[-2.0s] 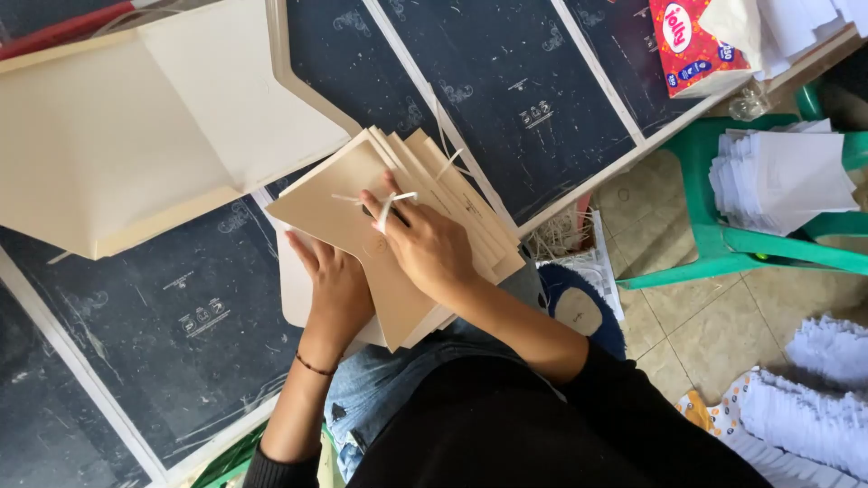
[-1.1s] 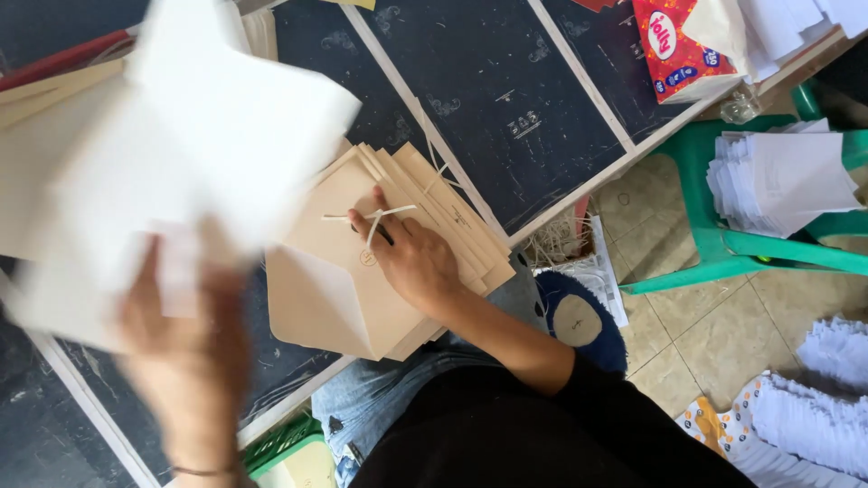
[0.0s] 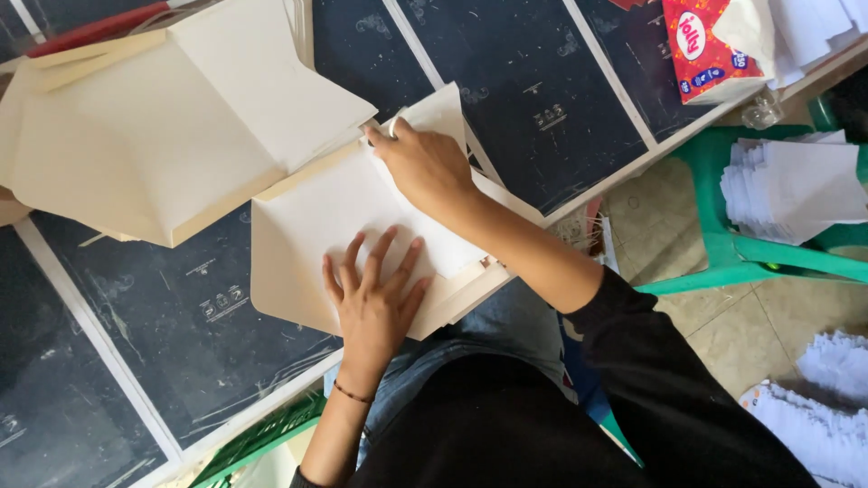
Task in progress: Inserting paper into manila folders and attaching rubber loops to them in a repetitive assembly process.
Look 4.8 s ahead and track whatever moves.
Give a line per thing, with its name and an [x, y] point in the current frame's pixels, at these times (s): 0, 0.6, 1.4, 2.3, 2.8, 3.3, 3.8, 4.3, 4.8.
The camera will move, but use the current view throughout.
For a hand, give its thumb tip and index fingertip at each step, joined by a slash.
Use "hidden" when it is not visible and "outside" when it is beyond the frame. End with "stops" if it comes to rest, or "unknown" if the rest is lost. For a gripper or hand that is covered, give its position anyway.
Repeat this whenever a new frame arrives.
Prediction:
manila envelope folder: [176, 129] [176, 129] [176, 129] [176, 129] [188, 90] [367, 204] [359, 222] [373, 211] [380, 207]
bunch of thin white strips: [391, 127] [453, 249] [570, 83] [425, 184] [424, 184] [525, 106] [410, 128] [457, 223] [476, 248]
small dark cutter tool: hidden [480, 258] hidden [405, 207] [409, 205] hidden hidden hidden [480, 260]
left hand: [426, 280]/[419, 242] [425, 272]/[412, 241] [392, 305]/[408, 242] [408, 274]/[397, 213] [209, 165]/[202, 188] [418, 281]/[408, 283] [424, 270]/[409, 230] [428, 264]/[409, 229] [404, 287]/[416, 236]
right hand: [383, 153]/[371, 136] [475, 268]/[461, 251] [597, 127]/[595, 97] [401, 219]/[383, 187] [408, 211]/[393, 185] [479, 143]/[483, 109] [395, 150]/[382, 127] [472, 239]/[456, 227] [468, 268]/[454, 251]

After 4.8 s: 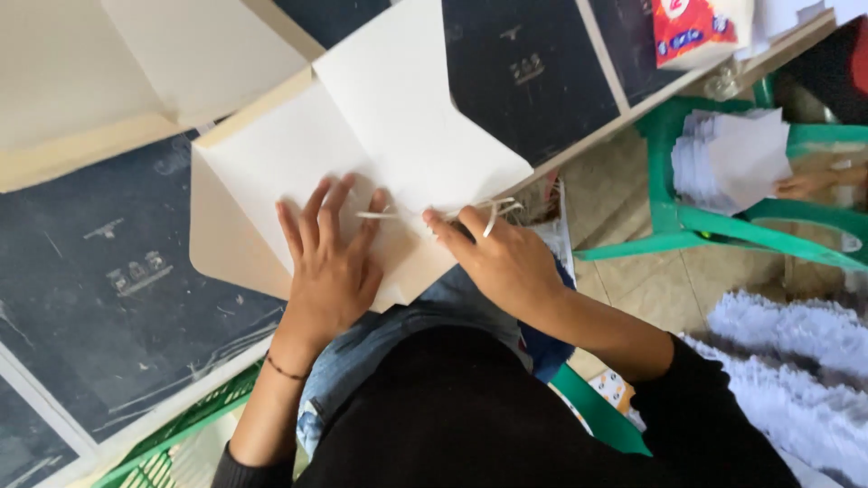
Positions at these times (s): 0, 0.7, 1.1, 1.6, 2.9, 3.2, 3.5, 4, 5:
manila envelope folder: [346, 163] [369, 174] [343, 185] [339, 196] hidden hidden hidden hidden hidden
manila envelope folder: [108, 75] [108, 75] [108, 75] [63, 23] [341, 180] [323, 177] [339, 166] [346, 168] [360, 203]
bunch of thin white strips: [454, 214] [452, 62] [393, 136] [390, 139] [328, 45] [488, 85] [442, 215] [663, 47] [405, 124]
small dark cutter tool: [458, 228] [404, 191] [372, 169] [374, 173] hidden hidden [466, 240] [437, 216] [375, 166]
left hand: [370, 255]/[386, 198] [417, 267]/[361, 124] [373, 220]/[356, 153] [160, 107]/[121, 127] [409, 237]/[387, 197] [408, 236]/[386, 199] [401, 232]/[386, 196] [366, 265]/[366, 188] [304, 189]/[296, 175]
right hand: [444, 236]/[429, 217] [435, 119]/[402, 129] [362, 183]/[343, 149] [360, 183]/[348, 150] [348, 89]/[326, 57] [411, 129]/[388, 109] [453, 249]/[438, 227] [595, 36]/[595, 33] [379, 180]/[359, 146]

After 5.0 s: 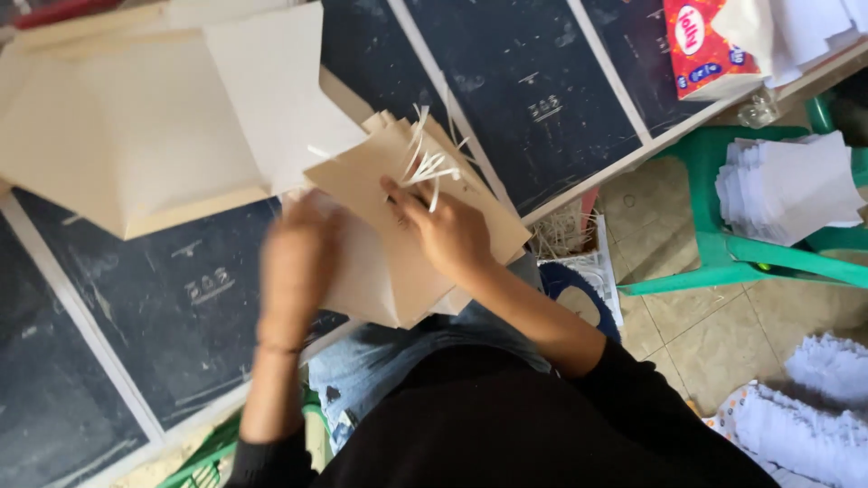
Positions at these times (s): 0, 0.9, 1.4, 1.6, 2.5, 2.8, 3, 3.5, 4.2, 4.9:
manila envelope folder: [183, 122] [401, 203] [400, 193] [389, 197] [391, 205] [391, 207] [390, 198] [413, 188] [376, 223] [376, 265]
manila envelope folder: hidden [180, 116] [180, 116] [180, 116] [180, 116] [180, 116] [180, 116] [180, 116] [180, 116] [323, 124]
bunch of thin white strips: [425, 163] [534, 95] [618, 42] [529, 80] [479, 218] [489, 229] [486, 209] [511, 106] [424, 147] [436, 161]
small dark cutter tool: [399, 198] hidden hidden hidden [492, 253] [495, 270] [499, 251] [527, 131] [410, 190] [416, 199]
left hand: [341, 219]/[335, 208] [408, 295]/[407, 271] [444, 284]/[418, 241] [443, 275]/[424, 229] [433, 259]/[423, 223] [433, 260]/[423, 224] [409, 279]/[424, 225] [421, 286]/[372, 164] [324, 215]/[324, 206] [284, 264]/[296, 210]
right hand: [402, 211]/[385, 182] [429, 212]/[426, 210] [574, 68]/[568, 36] [483, 127]/[465, 93] [478, 263]/[463, 245] [484, 274]/[465, 255] [486, 248]/[468, 229] [528, 113]/[503, 136] [396, 206]/[381, 175] [416, 198]/[400, 188]

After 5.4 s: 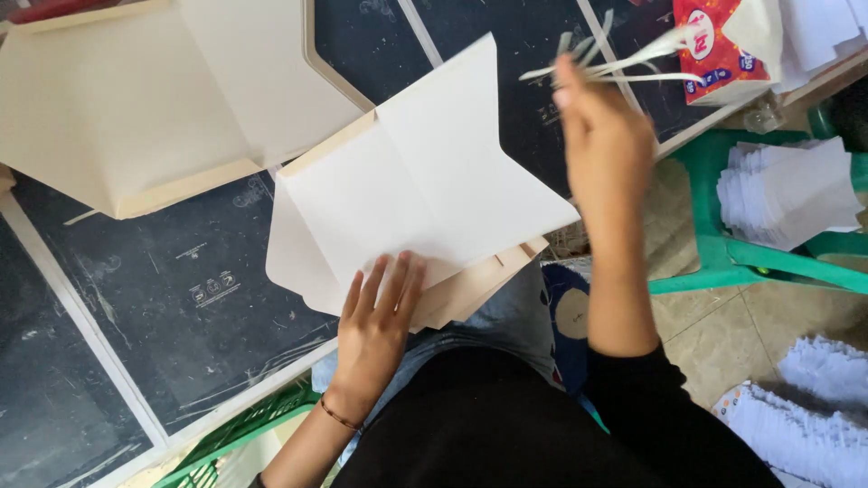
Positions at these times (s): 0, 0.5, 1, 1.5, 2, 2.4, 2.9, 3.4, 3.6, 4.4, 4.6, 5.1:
manila envelope folder: [407, 190] [393, 215] [390, 217] [392, 221] [402, 212] [397, 210] [397, 220] [403, 215] [401, 201] [384, 233] [379, 229] hidden
manila envelope folder: [170, 95] [170, 95] [170, 95] [170, 95] [170, 95] [170, 95] [170, 95] [170, 95] [170, 95] [170, 95] [180, 93] [429, 189]
bunch of thin white strips: [610, 65] [431, 79] [453, 82] [445, 85] [484, 55] [544, 102] [511, 233] [613, 140] [532, 117] [431, 156] [426, 161] [416, 132]
small dark cutter tool: hidden hidden hidden hidden hidden hidden [507, 272] [478, 249] [466, 239] [417, 199] [418, 204] hidden
left hand: [416, 289]/[420, 265] [433, 272]/[429, 240] [435, 274]/[435, 235] [436, 274]/[436, 236] [438, 269]/[438, 236] [436, 267]/[434, 233] [437, 263]/[433, 231] [413, 293]/[395, 197] [414, 293]/[365, 169] [366, 234]/[355, 207] [213, 177]/[188, 146] [390, 293]/[395, 276]
right hand: [560, 96]/[562, 63] [409, 139]/[389, 123] [415, 124]/[406, 122] [413, 127]/[405, 121] [451, 102]/[435, 79] [539, 119]/[525, 101] [489, 277]/[475, 257] [638, 120]/[636, 92] [554, 124]/[541, 99] [406, 217]/[386, 188] [408, 212]/[394, 185] [438, 213]/[434, 219]

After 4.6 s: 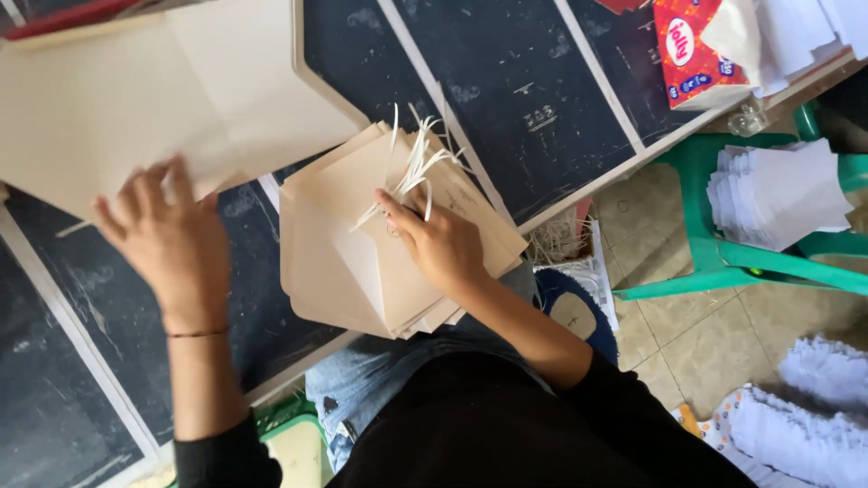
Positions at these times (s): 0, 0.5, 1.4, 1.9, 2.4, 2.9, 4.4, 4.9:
manila envelope folder: [163, 108] [379, 206] [366, 226] [367, 225] [371, 219] [381, 197] hidden hidden
manila envelope folder: hidden [173, 126] [173, 126] [173, 126] [173, 126] [173, 126] [366, 218] [359, 225]
bunch of thin white strips: [411, 169] [400, 142] [381, 92] [460, 219] [470, 203] [476, 112] hidden [387, 109]
small dark cutter tool: [404, 211] hidden hidden [472, 261] [476, 253] [489, 139] hidden hidden
left hand: [202, 189]/[176, 159] [376, 299]/[381, 283] [421, 269]/[399, 227] [415, 271]/[393, 229] [404, 278]/[398, 230] [396, 289]/[325, 181] [391, 288]/[389, 298] [397, 280]/[397, 241]
right hand: [394, 220]/[380, 194] [425, 220]/[421, 226] [371, 132]/[353, 113] [453, 262]/[445, 260] [464, 256]/[446, 239] [488, 120]/[477, 124] [459, 171]/[463, 161] [376, 165]/[365, 143]

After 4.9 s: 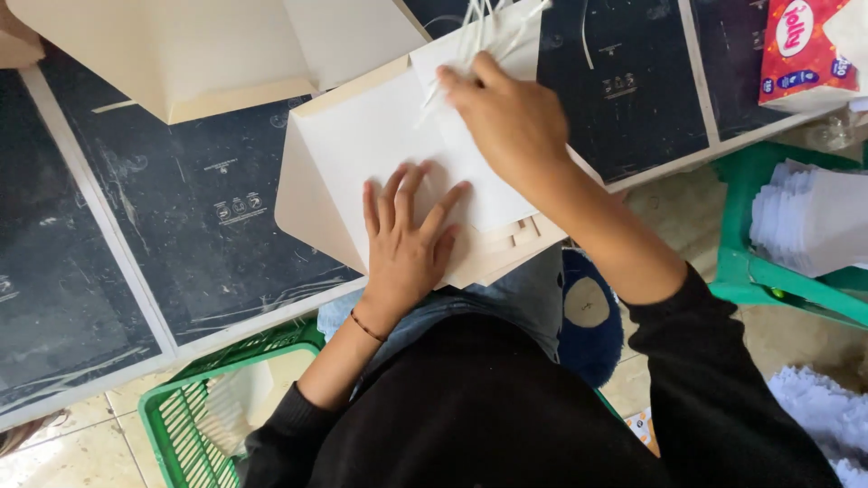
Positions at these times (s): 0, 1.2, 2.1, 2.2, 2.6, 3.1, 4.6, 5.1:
manila envelope folder: [414, 163] [425, 163] [443, 155] [443, 152] [444, 147] [448, 157] [432, 234] hidden
manila envelope folder: [224, 47] [224, 47] [224, 47] [224, 47] [224, 47] [224, 47] [431, 76] [497, 145]
bunch of thin white strips: [481, 34] [531, 185] [513, 74] hidden hidden hidden hidden [654, 19]
left hand: [449, 227]/[461, 185] [415, 237]/[460, 190] [439, 225]/[497, 211] [463, 242]/[490, 233] [460, 239]/[466, 233] [462, 234]/[398, 113] [376, 192]/[368, 151] [467, 239]/[451, 248]
right hand: [453, 97]/[447, 69] [525, 223]/[495, 199] [517, 100]/[503, 71] [518, 106]/[504, 77] [512, 124]/[499, 96] [500, 123]/[488, 94] [450, 178]/[453, 183] [557, 86]/[574, 35]

